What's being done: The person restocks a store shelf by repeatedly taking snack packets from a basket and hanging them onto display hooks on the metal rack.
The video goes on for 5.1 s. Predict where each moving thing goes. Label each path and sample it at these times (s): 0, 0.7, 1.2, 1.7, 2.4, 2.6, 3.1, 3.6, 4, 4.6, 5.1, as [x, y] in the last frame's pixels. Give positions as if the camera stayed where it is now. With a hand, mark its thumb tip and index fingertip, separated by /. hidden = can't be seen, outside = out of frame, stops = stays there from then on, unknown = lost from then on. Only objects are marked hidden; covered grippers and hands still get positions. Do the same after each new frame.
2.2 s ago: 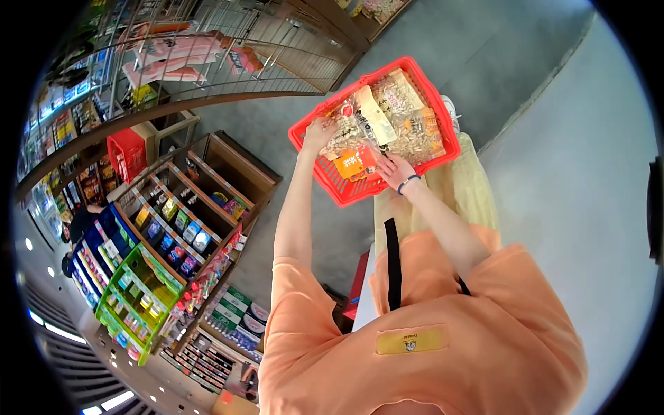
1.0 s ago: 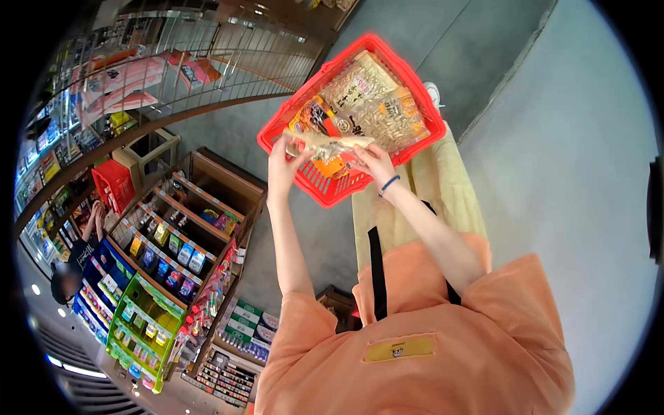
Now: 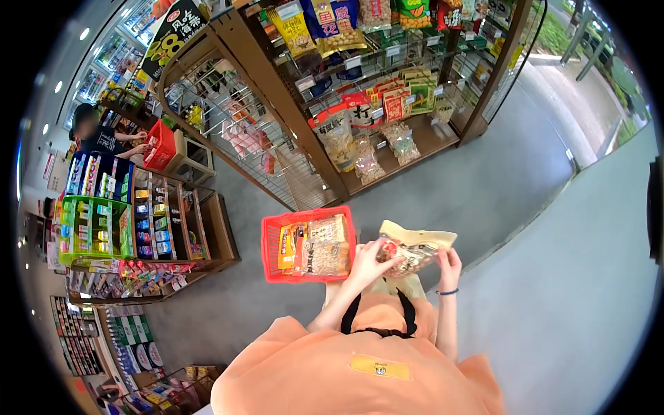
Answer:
peanut packet with cream header: [411, 252] [404, 225] [398, 160] [364, 137] [348, 112] [346, 113] [337, 100] [329, 92] [324, 96] [319, 96] [309, 85]
left hand: [399, 258]/[388, 243] [399, 220]/[389, 219] [363, 144]/[365, 145] [334, 124]/[337, 125] [318, 118]/[324, 114] [317, 116]/[324, 111] [313, 106]/[319, 103] [307, 97]/[313, 93] [306, 97]/[307, 96] [300, 96]/[300, 104] [289, 80]/[285, 91]
right hand: [442, 249]/[438, 249] [422, 212]/[417, 214] [411, 139]/[407, 146] [373, 123]/[371, 128] [337, 94]/[333, 87] [331, 97]/[333, 95] [320, 85]/[325, 83] [313, 75]/[317, 72] [314, 76]/[320, 70] [318, 83]/[324, 80] [311, 72]/[314, 74]

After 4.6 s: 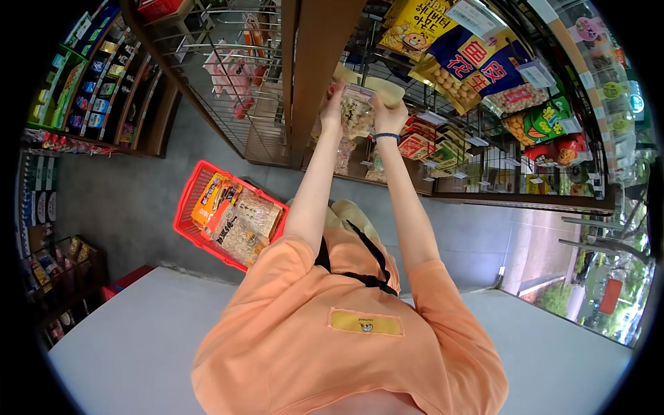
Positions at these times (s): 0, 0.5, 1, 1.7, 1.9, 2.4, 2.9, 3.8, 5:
peanut packet with cream header: [360, 107] [362, 85] [368, 71] [358, 71] stops
left hand: [340, 82]/[331, 83] [346, 56]/[328, 58] [350, 45]/[339, 44] [321, 206]/[324, 202] [312, 243]/[312, 238] [337, 284]/[333, 274] [319, 285]/[315, 279] [225, 258]/[222, 255] [206, 232]/[203, 229]
right hand: [375, 91]/[383, 91] [379, 67]/[378, 68] [380, 56]/[381, 57] [375, 89]/[386, 84] [363, 161]/[367, 148] [386, 252]/[385, 247] [368, 241]/[365, 238] [297, 227]/[297, 225] [237, 219]/[243, 217]

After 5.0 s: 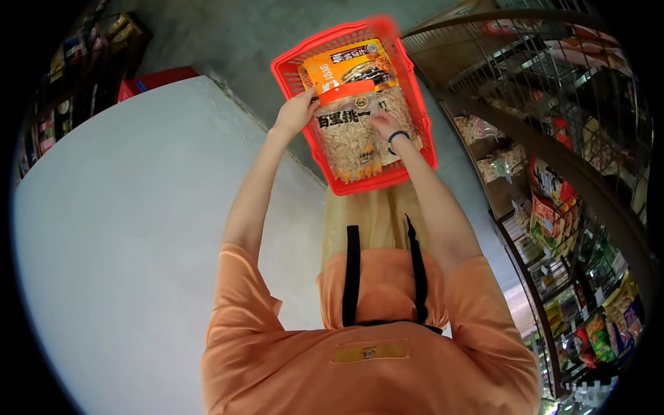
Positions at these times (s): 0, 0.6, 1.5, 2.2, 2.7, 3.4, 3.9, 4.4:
sunflower seed packet with orange-red header: [349, 133] [353, 135] [443, 295] [463, 347] [469, 324] [485, 265] [498, 213] [526, 169]
left hand: [316, 104]/[313, 96] [313, 110]/[308, 103] [470, 306]/[474, 296] [478, 365]/[482, 357] [486, 337]/[488, 329] [499, 273]/[498, 262] [507, 210]/[505, 204] [529, 163]/[529, 161]
right hand: [365, 118]/[370, 117] [376, 129]/[378, 129] [469, 316]/[461, 310] [484, 370]/[493, 362] [485, 347]/[488, 339] [506, 285]/[506, 277] [521, 227]/[518, 219] [545, 186]/[544, 183]

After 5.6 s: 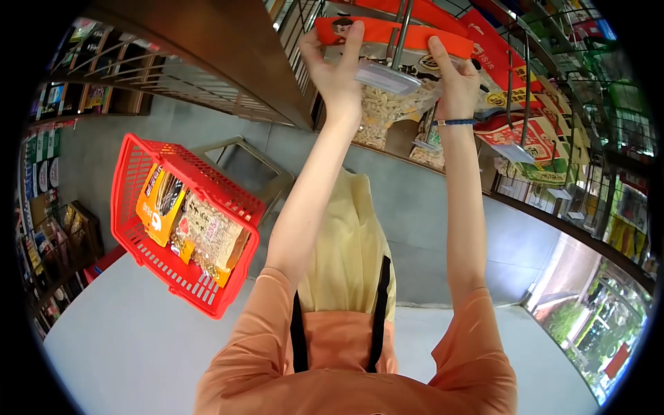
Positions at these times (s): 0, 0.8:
left hand: [360, 31]/[328, 25] [378, 300]/[378, 292]
right hand: [435, 42]/[435, 41] [405, 193]/[414, 173]

